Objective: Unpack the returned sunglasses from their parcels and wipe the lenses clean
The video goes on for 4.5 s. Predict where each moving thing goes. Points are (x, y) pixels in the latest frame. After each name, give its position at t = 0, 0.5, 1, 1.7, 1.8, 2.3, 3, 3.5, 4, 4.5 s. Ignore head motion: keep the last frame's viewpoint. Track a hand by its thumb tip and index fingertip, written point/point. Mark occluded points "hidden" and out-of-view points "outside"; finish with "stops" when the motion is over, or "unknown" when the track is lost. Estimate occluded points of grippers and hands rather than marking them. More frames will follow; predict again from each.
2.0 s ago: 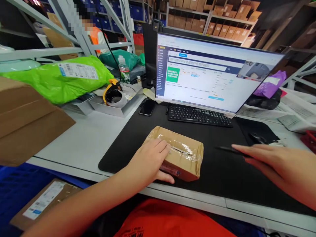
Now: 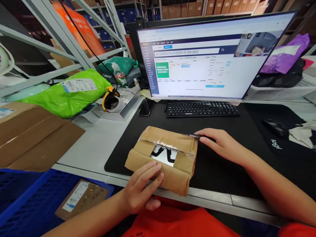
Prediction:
small brown cardboard parcel box: (164, 158) (166, 160) (168, 159) (171, 144) (173, 144) (169, 147) (170, 143) (167, 142) (167, 141) (173, 145)
black utility knife: (197, 136) (207, 164) (222, 122) (184, 191) (182, 172) (214, 148) (252, 112) (250, 116) (248, 121) (248, 121)
silver box sleeve with sunglasses print: (164, 155) (163, 157) (166, 153) (165, 137) (167, 135) (165, 140) (165, 136) (162, 133) (162, 134) (170, 141)
left hand: (156, 211)/(163, 179) (170, 147)/(177, 134) (170, 136)/(173, 132) (158, 138)/(150, 129) (162, 137)/(154, 128) (141, 141)/(139, 127) (153, 153)/(156, 134) (144, 137)/(147, 112) (148, 140)/(146, 112) (157, 140)/(150, 127)
right hand: (200, 140)/(193, 137) (219, 163)/(207, 156) (224, 123)/(217, 118) (205, 191)/(191, 176) (197, 176)/(190, 163) (222, 149)/(213, 142) (252, 119)/(251, 113) (242, 108)/(236, 106) (183, 141)/(178, 137) (196, 164)/(202, 159)

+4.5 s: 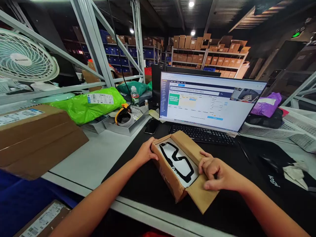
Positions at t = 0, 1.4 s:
small brown cardboard parcel box: (180, 166) (189, 174)
silver box sleeve with sunglasses print: (178, 161) (195, 163)
left hand: (163, 160)/(158, 145) (167, 165)/(150, 128)
right hand: (205, 187)/(209, 184) (199, 195)/(204, 146)

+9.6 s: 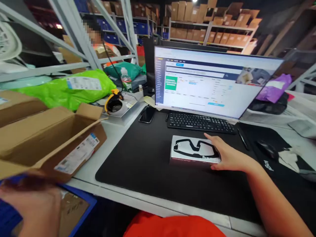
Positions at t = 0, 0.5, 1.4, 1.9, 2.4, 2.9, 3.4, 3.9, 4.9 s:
silver box sleeve with sunglasses print: (195, 151) (191, 148) (176, 140) (166, 140) (159, 138) (150, 135) (142, 132) (144, 129) (141, 129)
silver inner box tray: hidden (221, 146) (210, 142) (206, 144) (202, 143) (207, 141) (193, 172) (190, 173) (190, 171)
white paper product tags: hidden hidden hidden hidden hidden hidden (204, 140) (204, 140) (212, 135)
right hand: (214, 166)/(207, 134) (218, 159)/(212, 130) (220, 154)/(214, 132) (224, 154)/(217, 134) (218, 153)/(214, 135) (223, 156)/(226, 134) (215, 201)/(207, 210) (226, 191)/(226, 199) (217, 142)/(214, 132)

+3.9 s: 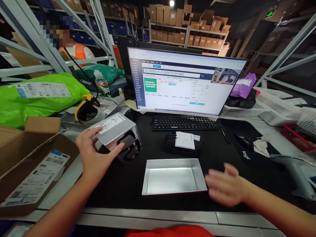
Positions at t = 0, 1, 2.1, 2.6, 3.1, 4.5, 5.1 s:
silver inner box tray: (174, 176) (174, 175) (176, 172) (179, 139) (179, 132) stops
white paper product tags: (186, 140) (193, 134) (169, 176) hidden hidden hidden hidden
black zippered sunglasses case: (183, 147) (183, 147) (185, 142) (230, 110) (185, 155) (194, 153) (167, 150)
left hand: (120, 141)/(105, 125) (152, 194)/(160, 161) (154, 191)/(154, 169) (168, 150)/(164, 137) (176, 184)/(176, 141) (191, 177)/(180, 134) (170, 154)/(162, 144)
right hand: (210, 188)/(207, 198) (196, 142)/(194, 131) (197, 151)/(191, 133) (239, 125)/(225, 118) (208, 167)/(183, 153) (218, 149)/(215, 161) (192, 164)/(182, 157)

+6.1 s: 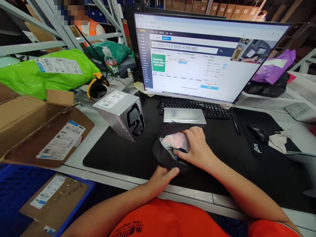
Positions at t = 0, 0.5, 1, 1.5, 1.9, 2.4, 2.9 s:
black zippered sunglasses case: (171, 154) (170, 147) (165, 148) (166, 144) (168, 147) (167, 146) (167, 151)
pink lens in translucent wrapper: (175, 142) (216, 117) (198, 137) (206, 144) stops
grey cloth pouch with blue drawstring: (171, 153) (170, 145) (165, 148) (162, 145) (169, 148) (225, 112) (215, 123)
left hand: (181, 167)/(179, 152) (172, 154)/(169, 148) (168, 157)/(161, 159) (172, 160)/(169, 151) (172, 165)/(169, 153) (167, 164)/(167, 164) (158, 161)/(166, 150)
right hand: (178, 151)/(181, 137) (216, 124)/(216, 115) (211, 139)/(205, 135) (177, 156)/(169, 145) (178, 154)/(177, 152) (226, 118)/(223, 112) (221, 127)/(223, 116)

